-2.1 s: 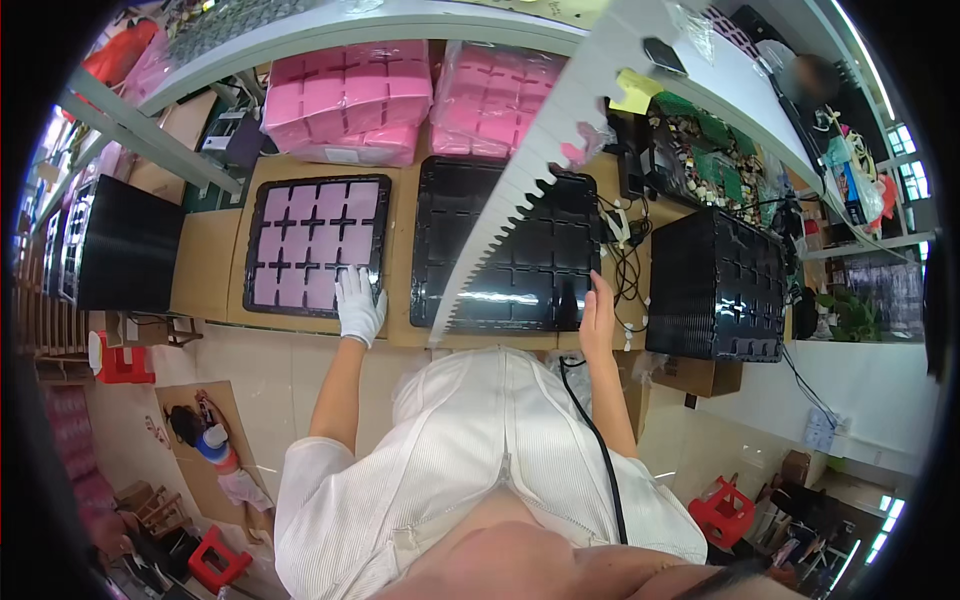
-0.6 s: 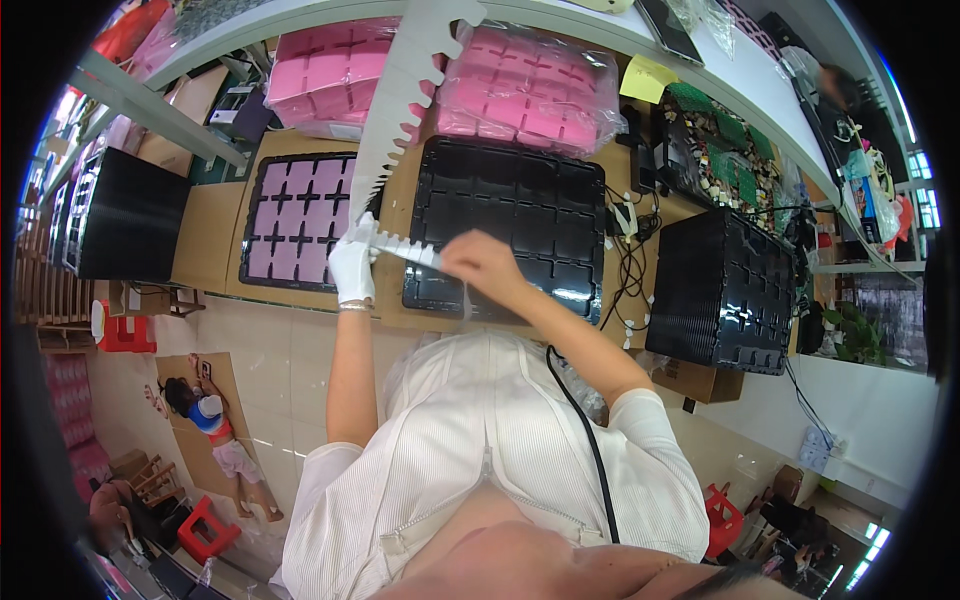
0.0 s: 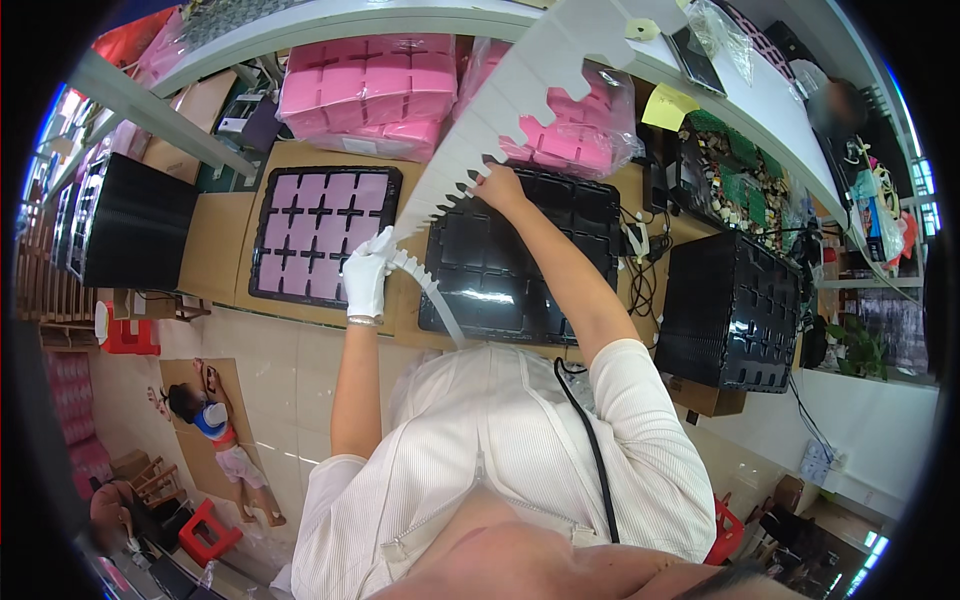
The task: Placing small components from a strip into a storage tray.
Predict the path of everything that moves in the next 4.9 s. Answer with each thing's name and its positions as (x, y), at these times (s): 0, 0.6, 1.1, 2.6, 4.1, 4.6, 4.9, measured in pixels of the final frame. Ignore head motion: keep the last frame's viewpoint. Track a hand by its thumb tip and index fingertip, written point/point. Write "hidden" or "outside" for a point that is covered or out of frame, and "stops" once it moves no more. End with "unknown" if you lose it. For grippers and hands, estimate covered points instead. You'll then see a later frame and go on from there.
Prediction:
long white strip of adhesive tabs: (462, 157) (484, 164) (491, 168) (462, 182) (392, 197) (409, 189) (435, 184)
left hand: (382, 248)/(389, 238) (385, 250)/(394, 235) (381, 252)/(389, 233) (412, 230)/(417, 223) (436, 227)/(433, 225) (424, 241)/(426, 235) (410, 249)/(412, 240)
right hand: (471, 190)/(479, 185) (476, 195)/(480, 194) (473, 199)/(476, 195) (445, 284)/(449, 275) (578, 209)/(584, 208) (594, 225)/(592, 221) (491, 271)/(485, 271)

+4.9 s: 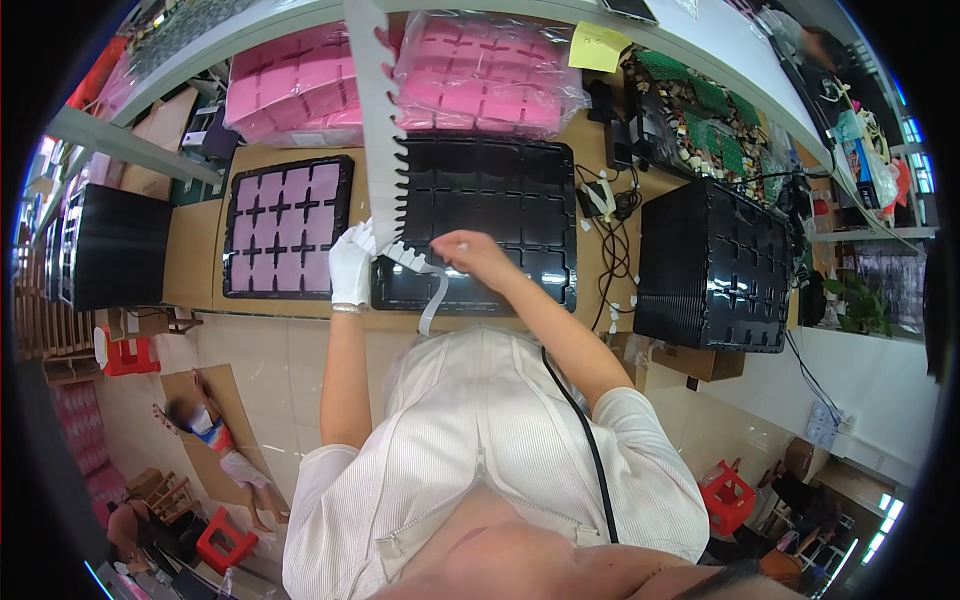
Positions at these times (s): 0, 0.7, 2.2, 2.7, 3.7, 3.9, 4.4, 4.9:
long white strip of adhesive tabs: (384, 165) (327, 184) (419, 183) (417, 179) (378, 179) (405, 173) (413, 167) (404, 164)
left hand: (364, 233)/(366, 223) (338, 246)/(345, 256) (394, 237)/(397, 230) (411, 236)/(410, 234) (405, 255)/(401, 263) (409, 264)/(404, 264) (452, 326)/(444, 319) (380, 244)/(363, 238)
right hand: (441, 244)/(438, 245) (419, 264)/(426, 260) (441, 284)/(448, 280) (544, 270)/(551, 267) (621, 360)/(630, 358) (581, 279)/(591, 282) (494, 121)/(498, 107) (491, 81)/(496, 77)

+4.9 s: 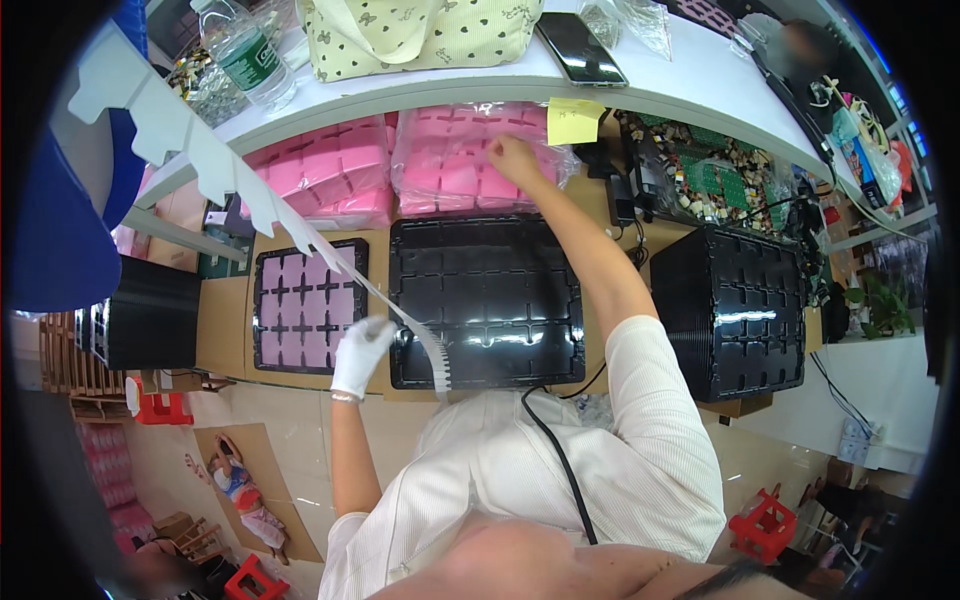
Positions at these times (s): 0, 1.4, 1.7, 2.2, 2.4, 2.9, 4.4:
black plastic tray: (486, 300) (486, 300) (486, 300) (486, 300) (486, 300) (485, 299) (304, 312)
pink foam grid sheet: (477, 159) (484, 296) (486, 298) (487, 298) (488, 297) (486, 297) (304, 312)
left hand: (395, 327)/(380, 320) (420, 341)/(394, 322) (425, 347)/(392, 321) (426, 271)/(419, 252) (422, 279)/(411, 256) (402, 358)/(390, 355) (372, 334)/(358, 312)
right hand: (487, 153)/(491, 149) (555, 329)/(574, 310) (556, 333)/(574, 316) (538, 261)/(540, 242) (552, 264)/(558, 241) (578, 342)/(587, 321) (591, 351)/(599, 331)

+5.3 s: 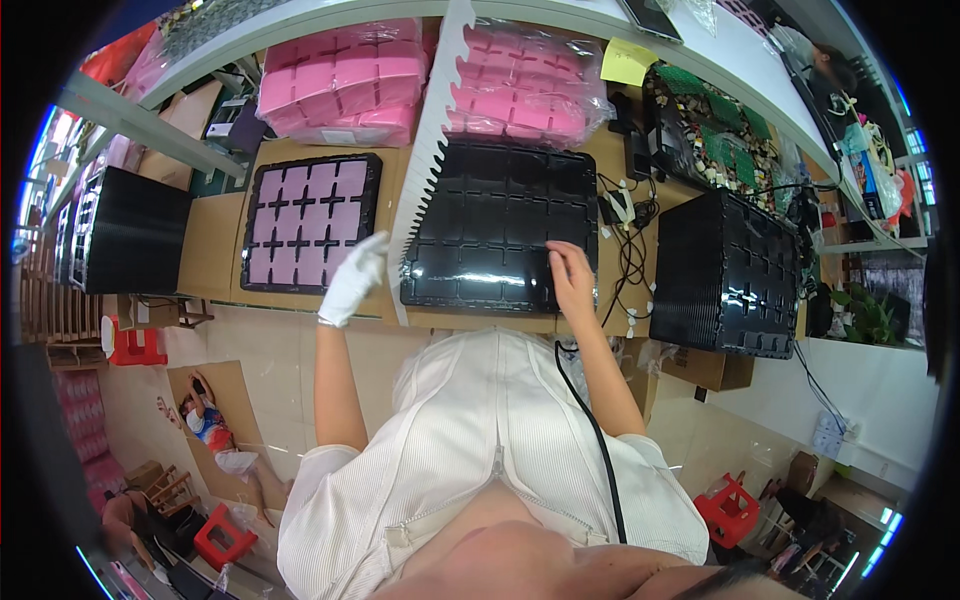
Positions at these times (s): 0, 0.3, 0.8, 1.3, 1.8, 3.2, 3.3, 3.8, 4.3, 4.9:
long white strip of adhesive tabs: (425, 157) (496, 184) (437, 150) (425, 126) (420, 125) (433, 152) (437, 154) (450, 152) (395, 162) (403, 164)
left hand: (386, 255)/(383, 248) (415, 247)/(423, 243) (401, 224)/(403, 217) (383, 222)/(386, 222) (386, 223)/(388, 222) (430, 220)/(422, 218) (429, 220)/(423, 218) (436, 238)/(433, 232) (396, 243)/(395, 251) (393, 244)/(391, 252)
right hand: (551, 254)/(550, 241) (454, 278)/(451, 251) (454, 260)/(456, 256) (452, 174)/(457, 172) (453, 177)/(455, 177) (562, 176)/(570, 176) (558, 181)/(566, 183) (482, 244)/(475, 246) (440, 262)/(445, 259) (447, 260)/(452, 258)

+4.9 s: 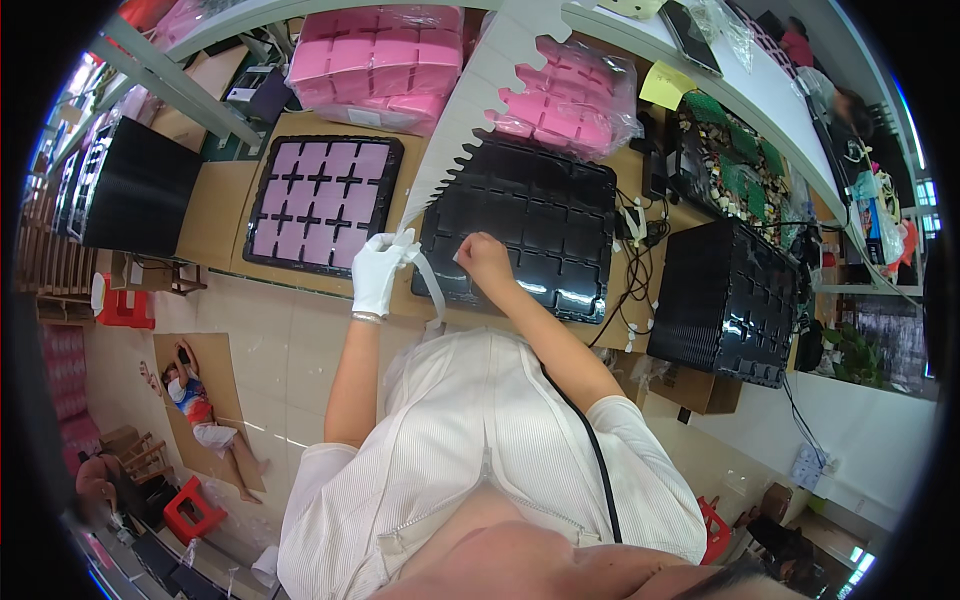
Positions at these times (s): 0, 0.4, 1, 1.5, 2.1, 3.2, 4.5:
long white strip of adhesive tabs: (447, 150) (509, 167) (514, 162) (504, 154) (482, 149) (490, 118) (559, 160)
pink foam grid sheet: hidden hidden hidden hidden hidden (529, 104) (540, 152)
left hand: (410, 232)/(405, 240) (443, 236)/(441, 243) (503, 236)/(495, 243) (500, 234)/(493, 243) (472, 240)/(464, 245) (469, 287)/(460, 286) (467, 149)/(490, 156)
right hand: (459, 256)/(464, 254) (488, 252)/(478, 252) (563, 279)/(568, 278) (569, 280)/(574, 279) (628, 382)/(633, 387) (549, 129)/(555, 123) (586, 202)/(583, 195)

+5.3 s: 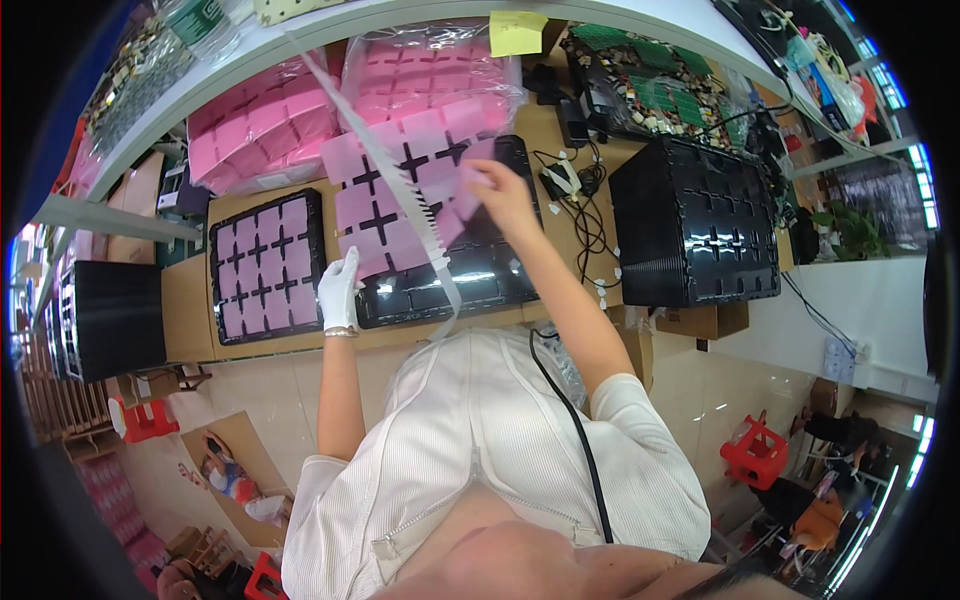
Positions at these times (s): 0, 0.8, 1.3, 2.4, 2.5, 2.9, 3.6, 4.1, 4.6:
black plastic tray: (447, 240) (447, 240) (447, 240) (447, 240) (447, 240) (447, 240) (386, 226) (276, 268) (269, 268)
pink foam grid sheet: (413, 187) (446, 220) (443, 226) (446, 228) (444, 230) (444, 227) (393, 223) (278, 267) (269, 268)
left hand: (356, 247)/(360, 264) (371, 278)/(365, 284) (369, 284)/(362, 285) (373, 223)/(368, 211) (392, 211)/(383, 194) (392, 295)/(387, 269) (299, 286)/(290, 280) (240, 311)/(225, 315) (331, 279)/(313, 258)
right hand: (469, 188)/(468, 168) (529, 266)/(539, 250) (523, 185)/(525, 176) (504, 186)/(501, 174) (490, 189)/(488, 174) (527, 279)/(516, 260) (572, 252)/(576, 234) (583, 258)/(585, 243) (556, 262)/(562, 242)

